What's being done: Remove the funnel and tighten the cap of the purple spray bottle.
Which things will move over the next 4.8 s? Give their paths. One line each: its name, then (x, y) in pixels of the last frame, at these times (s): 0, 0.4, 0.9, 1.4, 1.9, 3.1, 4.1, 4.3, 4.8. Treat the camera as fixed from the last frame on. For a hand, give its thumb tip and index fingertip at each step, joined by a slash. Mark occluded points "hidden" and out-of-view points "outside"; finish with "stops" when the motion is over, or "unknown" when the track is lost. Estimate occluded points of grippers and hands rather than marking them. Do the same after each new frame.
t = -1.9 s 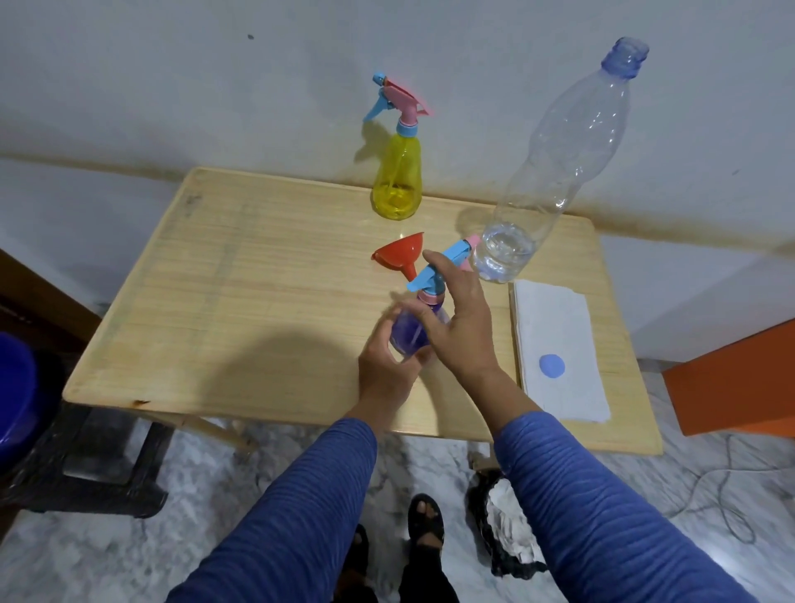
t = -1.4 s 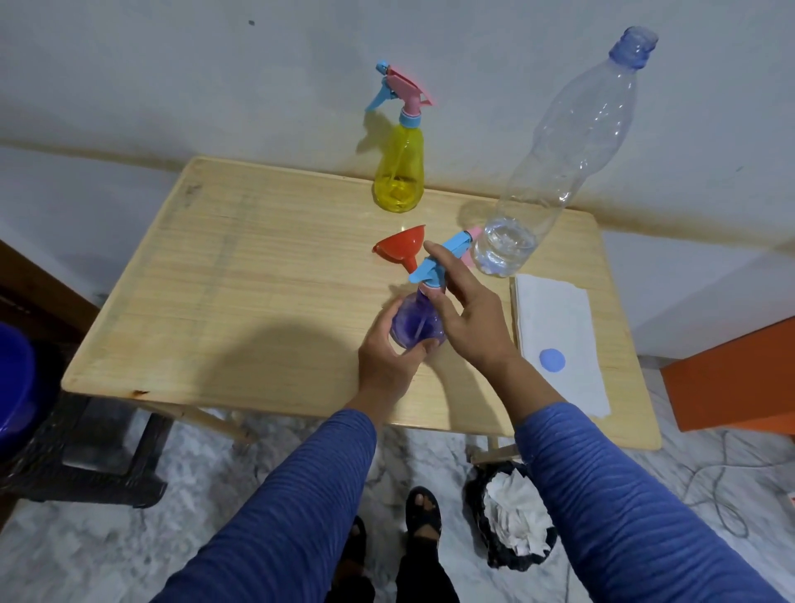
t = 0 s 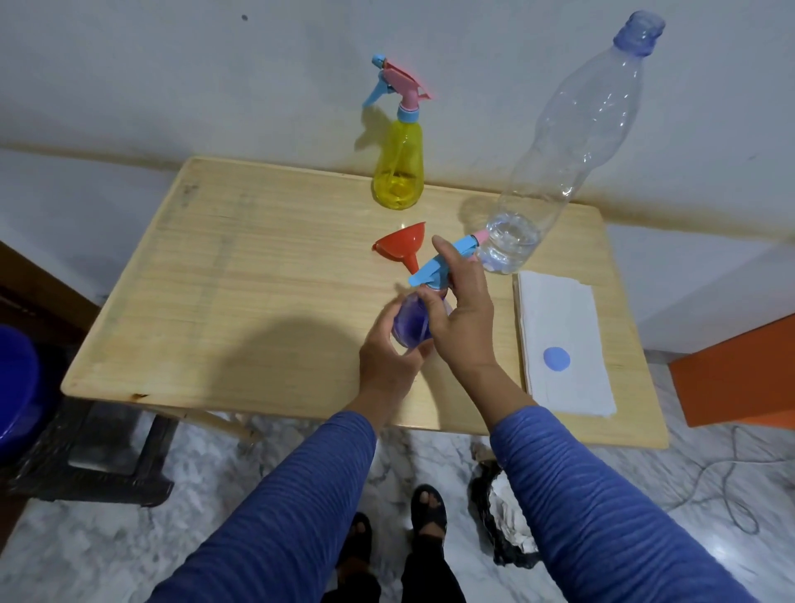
purple spray bottle: (416, 315) (415, 314) (418, 312) (417, 310) (419, 313) (393, 274) (369, 275) (360, 254) (368, 264)
left hand: (435, 344)/(407, 300) (437, 342)/(405, 299) (440, 342)/(407, 299) (439, 342)/(407, 299) (437, 343)/(409, 295) (267, 316)/(230, 304) (257, 320)/(222, 304) (257, 320)/(222, 305) (289, 315)/(274, 298)
right hand: (424, 290)/(436, 240) (433, 291)/(433, 244) (421, 294)/(430, 252) (415, 291)/(436, 239) (430, 295)/(444, 242) (373, 219)/(357, 216) (362, 230)/(345, 221) (370, 215)/(351, 213) (388, 270)/(388, 232)

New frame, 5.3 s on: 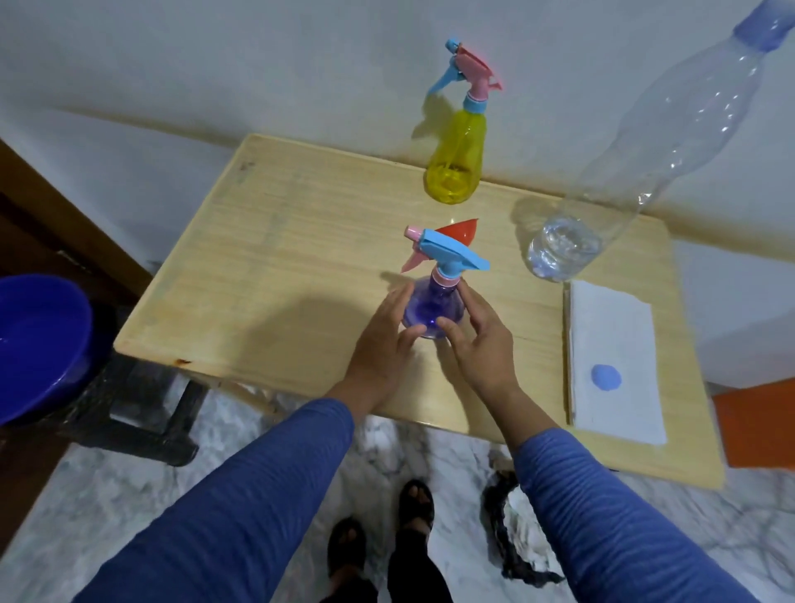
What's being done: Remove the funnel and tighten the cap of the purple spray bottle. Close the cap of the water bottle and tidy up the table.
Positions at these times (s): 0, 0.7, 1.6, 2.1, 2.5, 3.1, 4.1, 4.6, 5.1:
purple spray bottle: (436, 298) (402, 192) (360, 146) stops
clear plastic water bottle: (646, 155) (646, 155) (646, 155) (646, 155) (646, 155) (646, 155) (646, 155) (646, 155) (666, 170)
blue bottle cap: (605, 377) (605, 377) (605, 377) (605, 377) (605, 377) (605, 377) (605, 377) (602, 378) (660, 297)
left hand: (426, 317)/(413, 285) (385, 223)/(372, 179) (350, 170)/(344, 139) (342, 183)/(321, 161) (355, 117)/(329, 87) outside (615, 286)/(601, 205) (704, 178)/(650, 64) (703, 148)/(648, 62)
right hand: (440, 321)/(454, 280) (415, 191)/(420, 160) (366, 148)/(372, 127) (375, 188)/(397, 176) (426, 139)/(444, 108) (651, 31)/outside (630, 369)/(660, 314) (592, 392)/(588, 362) (657, 305)/(658, 279)

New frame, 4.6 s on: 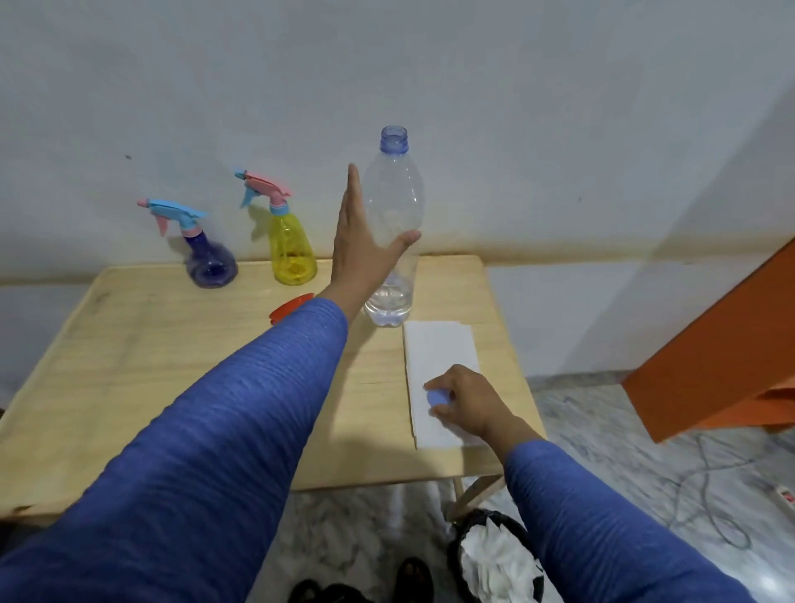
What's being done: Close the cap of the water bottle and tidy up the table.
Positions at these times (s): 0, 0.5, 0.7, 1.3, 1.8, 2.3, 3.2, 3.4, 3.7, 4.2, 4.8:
red funnel: (289, 307) (289, 307) (289, 307) (289, 307) (289, 307) (289, 307) (289, 307) (289, 307) (289, 307) (292, 311) (345, 266)
clear plastic water bottle: (394, 226) (393, 231) (393, 232) (394, 233) (393, 232) (391, 235) (392, 228) (392, 228) (391, 226) (376, 221) (404, 194)
blue bottle cap: (437, 397) (444, 318) (447, 186) (393, 130) (392, 129) (392, 133) (392, 139) (394, 141) (392, 139) (361, 131) (394, 96)
left hand: (417, 231)/(349, 169) (411, 212)/(357, 165) (407, 213)/(361, 168) (405, 216)/(363, 170) (404, 216)/(361, 170) (405, 216)/(361, 171) (381, 267)/(362, 220) (380, 278)/(359, 229) (324, 309)/(319, 271) (284, 314)/(297, 278) (353, 278)/(337, 243)
right hand: (430, 412)/(426, 386) (441, 326)/(441, 305) (442, 201)/(443, 174) (399, 143)/(377, 125) (375, 142)/(382, 133) (378, 139)/(399, 139) (382, 241)/(421, 179) (384, 242)/(427, 186) (380, 248)/(428, 189) (362, 242)/(410, 185) (389, 212)/(439, 154)

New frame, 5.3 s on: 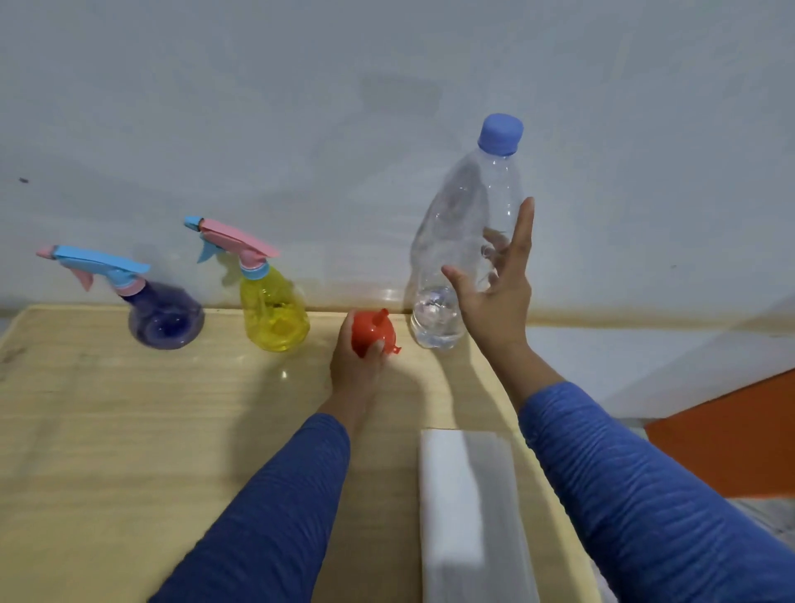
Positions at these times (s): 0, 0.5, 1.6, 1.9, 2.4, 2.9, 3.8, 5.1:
clear plastic water bottle: (468, 239) (474, 241) (460, 256) stops
white paper towel sheet: (473, 522) (473, 522) (473, 522) (473, 522) (473, 522) (475, 516) (491, 533) (325, 413)
left hand: (382, 341)/(356, 308) (383, 337)/(342, 316) (457, 385)/(447, 324) (504, 501)/(506, 422) outside/(489, 549) outside/(473, 557) (451, 467)/(474, 461) (314, 425)/(301, 376)
right hand: (447, 267)/(529, 201) (446, 295)/(527, 235) (520, 454)/(575, 391) (562, 588)/(650, 523) outside outside outside/(552, 582) (322, 439)/(352, 396)

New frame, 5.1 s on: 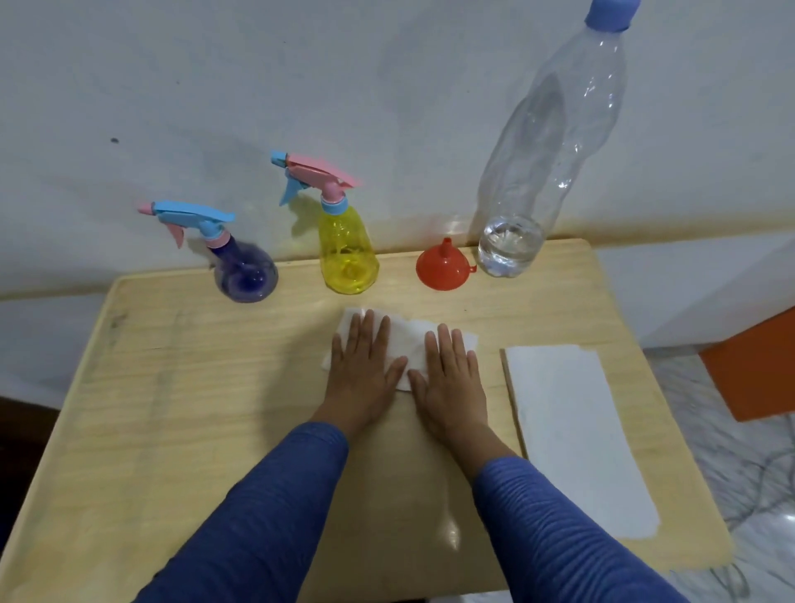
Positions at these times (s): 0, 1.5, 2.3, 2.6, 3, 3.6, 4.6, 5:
white paper towel sheet: (404, 348) (104, 391) (149, 442) (303, 432) (443, 452) outside outside outside
left hand: (401, 355)/(381, 312) (150, 396)/(132, 361) (189, 432)/(176, 393) (330, 424)/(322, 381) (439, 443)/(434, 398) (394, 552)/(393, 495) outside/(91, 577) outside/(46, 575)
right hand: (413, 365)/(433, 325) (159, 394)/(181, 352) (225, 438)/(229, 391) (338, 428)/(356, 387) (451, 447)/(461, 404) (407, 573)/(429, 517) outside/(149, 584) outside/(114, 589)

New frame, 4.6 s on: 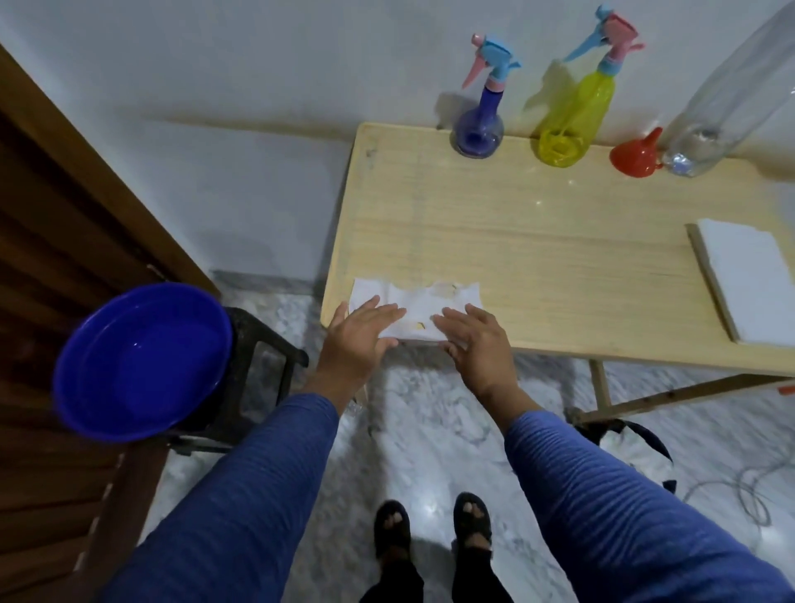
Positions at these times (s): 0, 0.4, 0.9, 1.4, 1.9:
white paper towel sheet: (415, 310) (428, 303) (566, 272) outside outside
left hand: (394, 338)/(401, 304) (410, 287)/(414, 272) (537, 243)/(542, 239) outside outside
right hand: (444, 348)/(438, 318) (463, 303)/(462, 289) (612, 264)/(612, 254) outside outside

